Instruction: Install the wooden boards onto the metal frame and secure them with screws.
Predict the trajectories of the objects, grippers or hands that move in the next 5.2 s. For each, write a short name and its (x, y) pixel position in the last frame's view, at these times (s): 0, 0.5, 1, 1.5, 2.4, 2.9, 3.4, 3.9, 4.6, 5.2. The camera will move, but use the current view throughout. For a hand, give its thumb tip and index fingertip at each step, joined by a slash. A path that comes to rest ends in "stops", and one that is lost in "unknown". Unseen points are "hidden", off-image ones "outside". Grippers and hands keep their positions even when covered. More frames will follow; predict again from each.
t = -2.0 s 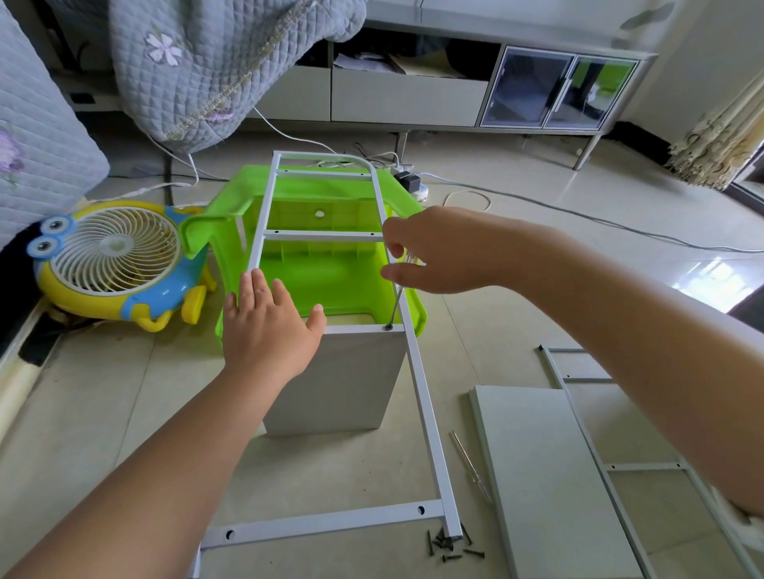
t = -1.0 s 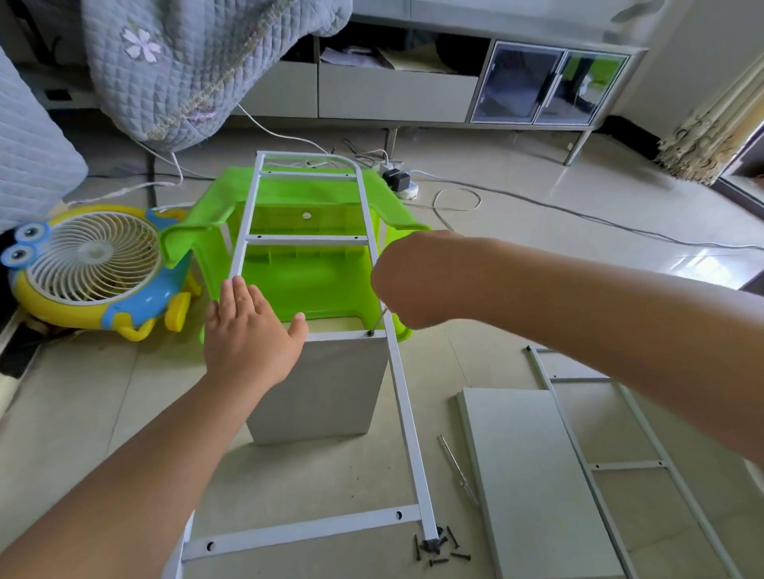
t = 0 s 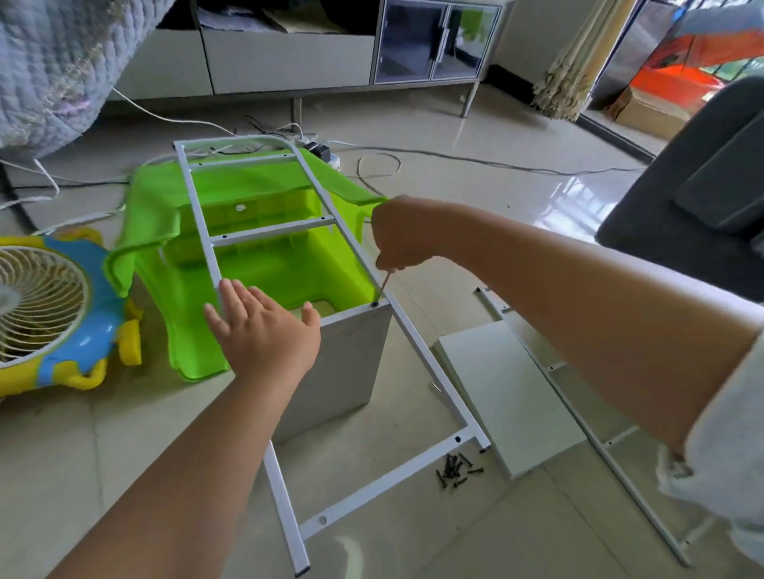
white metal ladder frame: (328, 320) (330, 325) (326, 329) (338, 336) (341, 327) (345, 322) (318, 330) (306, 331) (299, 335) (279, 340)
clear-handled screwdriver: (387, 277) (389, 293) (413, 279) (452, 383) (436, 429) stops
black screw: hidden hidden hidden hidden hidden (442, 437) (385, 265) (319, 310) (290, 317) (256, 343)
left hand: (302, 302)/(241, 281) (304, 305)/(241, 284) (301, 312)/(237, 288) (338, 317)/(306, 289) (359, 326)/(346, 290) (351, 324)/(341, 314) (303, 326)/(264, 279) (237, 331)/(214, 302) (240, 329)/(227, 294) (233, 335)/(220, 295)
right hand: (380, 253)/(400, 258) (376, 275)/(407, 276) (410, 261)/(433, 283) (465, 377)/(459, 378) (450, 445)/(455, 447) (450, 434)/(450, 441) (386, 270)/(383, 270) (318, 307)/(321, 300) (292, 303)/(291, 305) (251, 323)/(257, 327)

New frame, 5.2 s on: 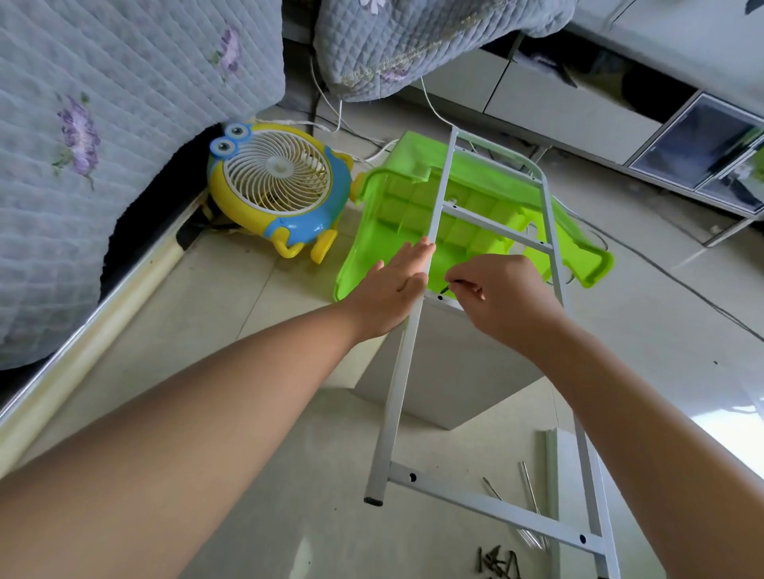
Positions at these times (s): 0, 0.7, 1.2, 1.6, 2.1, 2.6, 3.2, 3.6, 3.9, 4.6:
white metal ladder frame: (454, 304) (433, 296) (484, 315) (480, 313) (478, 311) (480, 312) (490, 311) (487, 310) (495, 314) (494, 314)
clear-handled screwdriver: (509, 507) (509, 507) (509, 507) (509, 507) (528, 481) (611, 308) (519, 259) (502, 248) (484, 249) (494, 247)
left hand: (429, 273)/(432, 241) (427, 270)/(435, 241) (437, 255)/(430, 240) (455, 273)/(424, 240) (451, 276)/(433, 242) (443, 293)/(432, 239) (437, 286)/(428, 245) (426, 279)/(435, 237) (424, 280)/(433, 239) (431, 280)/(434, 242)
right hand: (453, 271)/(450, 280) (441, 283)/(435, 288) (600, 330)/(589, 323) (540, 520)/(534, 519) (531, 501)/(533, 505) (603, 318)/(614, 313) (539, 236)/(534, 214) (518, 230)/(510, 205) (481, 219)/(483, 209) (485, 202)/(523, 233)

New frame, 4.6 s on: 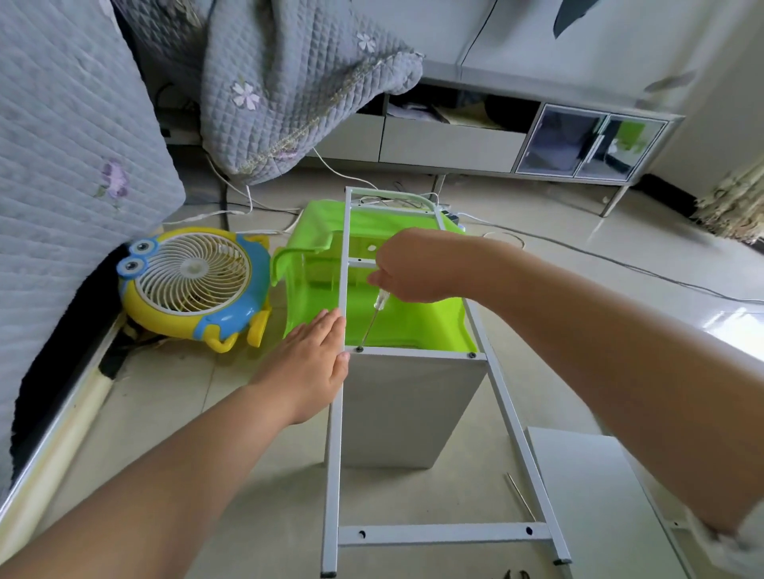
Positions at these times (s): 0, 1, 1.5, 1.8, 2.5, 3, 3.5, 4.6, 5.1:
white metal ladder frame: (414, 353) (414, 354) (414, 353) (415, 350) (415, 355) (415, 355) (415, 355) (448, 353) (379, 356)
clear-handled screwdriver: (378, 306) (386, 314) (384, 315) (374, 318) (376, 324) (377, 331) (371, 338) (536, 520) (530, 534)
left hand: (346, 344)/(345, 303) (349, 341)/(344, 305) (345, 343)/(344, 304) (346, 339)/(344, 300) (345, 345)/(343, 305) (344, 346)/(342, 307) (345, 348)/(344, 307) (447, 372)/(435, 327) (470, 358)/(442, 322)
right hand: (362, 268)/(402, 284) (386, 275)/(412, 299) (386, 280)/(413, 294) (359, 295)/(370, 289) (384, 308)/(409, 322) (379, 307)/(407, 325) (376, 316)/(391, 327) (553, 537)/(548, 538) (548, 554)/(535, 547)

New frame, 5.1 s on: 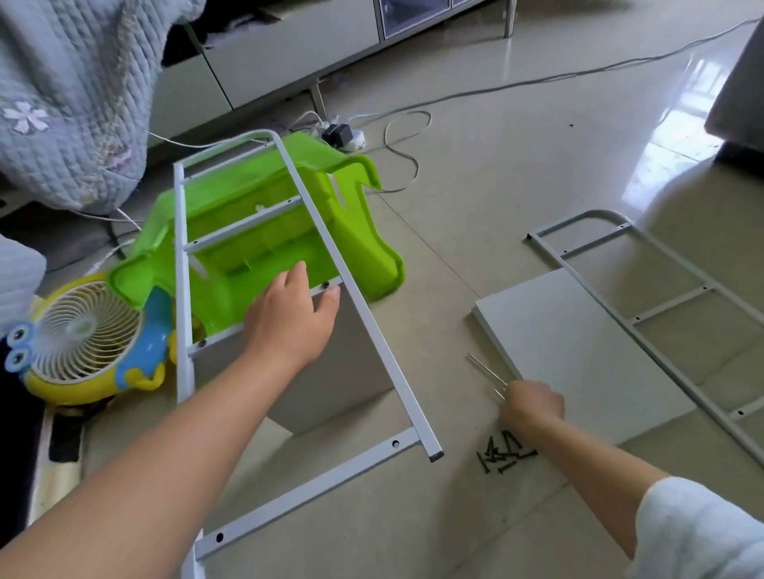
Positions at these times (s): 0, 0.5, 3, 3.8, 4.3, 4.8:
white metal ladder frame: (233, 332) (259, 321) (430, 414) (334, 415) (325, 437) (305, 451)
white wooden board: (325, 372) (337, 373) (541, 382) (349, 326) (292, 356) (304, 351)
clear-handled screwdriver: (501, 395) (517, 414) stops
left hand: (330, 283)/(297, 260) (353, 282)/(331, 277) (398, 347)/(414, 348) (307, 406)/(309, 400) (285, 438)/(317, 428) (256, 478)/(256, 476)
right hand: (519, 405)/(511, 404) (373, 365)/(369, 341) (548, 293)/(584, 292) (307, 335)/(312, 335) (262, 408)/(268, 422) (271, 413)/(283, 410)

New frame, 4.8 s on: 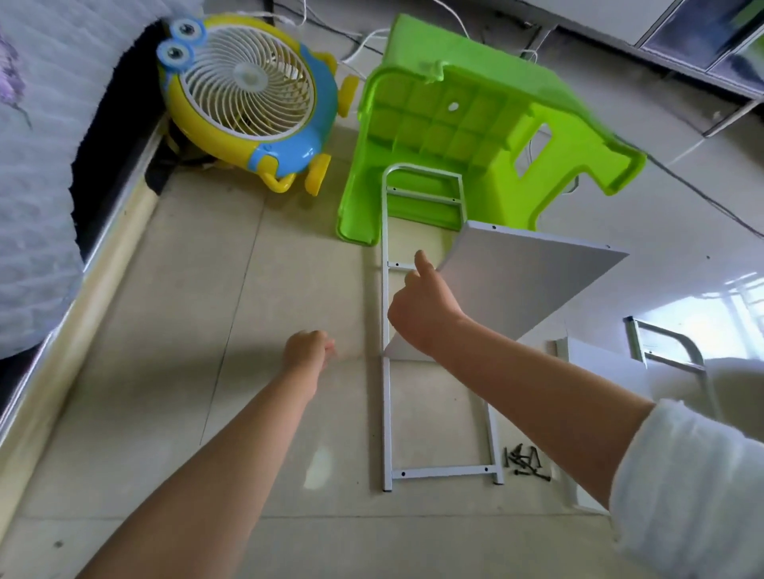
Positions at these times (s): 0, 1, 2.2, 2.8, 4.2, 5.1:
white metal ladder frame: (424, 361) (424, 356) (430, 344) stops
white wooden board: (507, 289) (481, 310) stops
white metal ladder frame: (671, 363) (671, 363) (671, 363) outside (733, 190) (567, 236)
left hand: (321, 339)/(330, 339) (387, 420)/(379, 411) (446, 413)/(433, 400) (556, 428)/(544, 412) (589, 170)/(599, 178) (516, 209)/(483, 182)
right hand: (415, 309)/(418, 312) (500, 454)/(486, 425) (618, 463)/(610, 449) (682, 546)/(677, 540) (669, 240)/(662, 217) (619, 257)/(598, 249)

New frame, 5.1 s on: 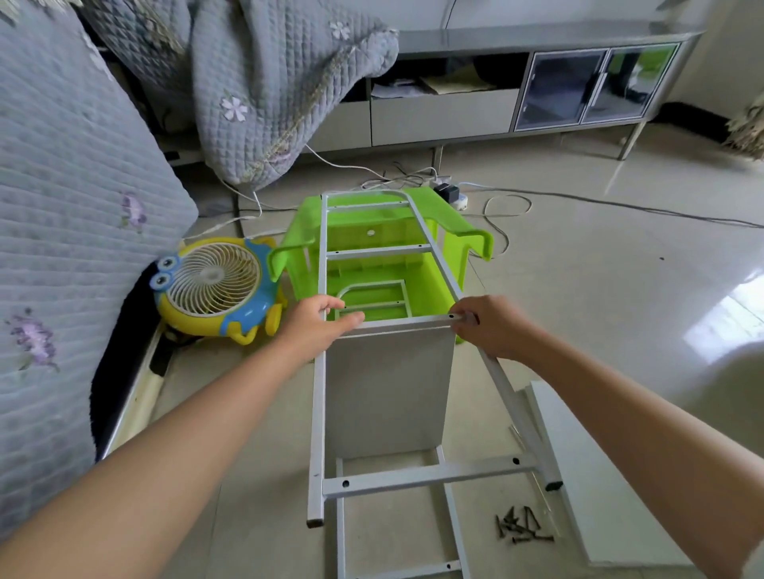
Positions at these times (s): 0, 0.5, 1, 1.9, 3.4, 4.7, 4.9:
white metal ladder frame: (392, 322) (389, 303) (592, 196) (500, 311) (380, 323) (403, 321) (403, 321)
left hand: (361, 314)/(344, 301) (343, 313)/(338, 282) (487, 148)/(496, 168) (393, 194)/(403, 206) (318, 326)/(321, 329) (340, 329)/(339, 338) (336, 336)/(339, 343)
right hand: (454, 318)/(446, 316) (458, 308)/(447, 300) (601, 200)/(596, 182) (551, 280)/(546, 307) (425, 331)/(445, 323) (459, 319)/(462, 311) (474, 318)/(477, 319)

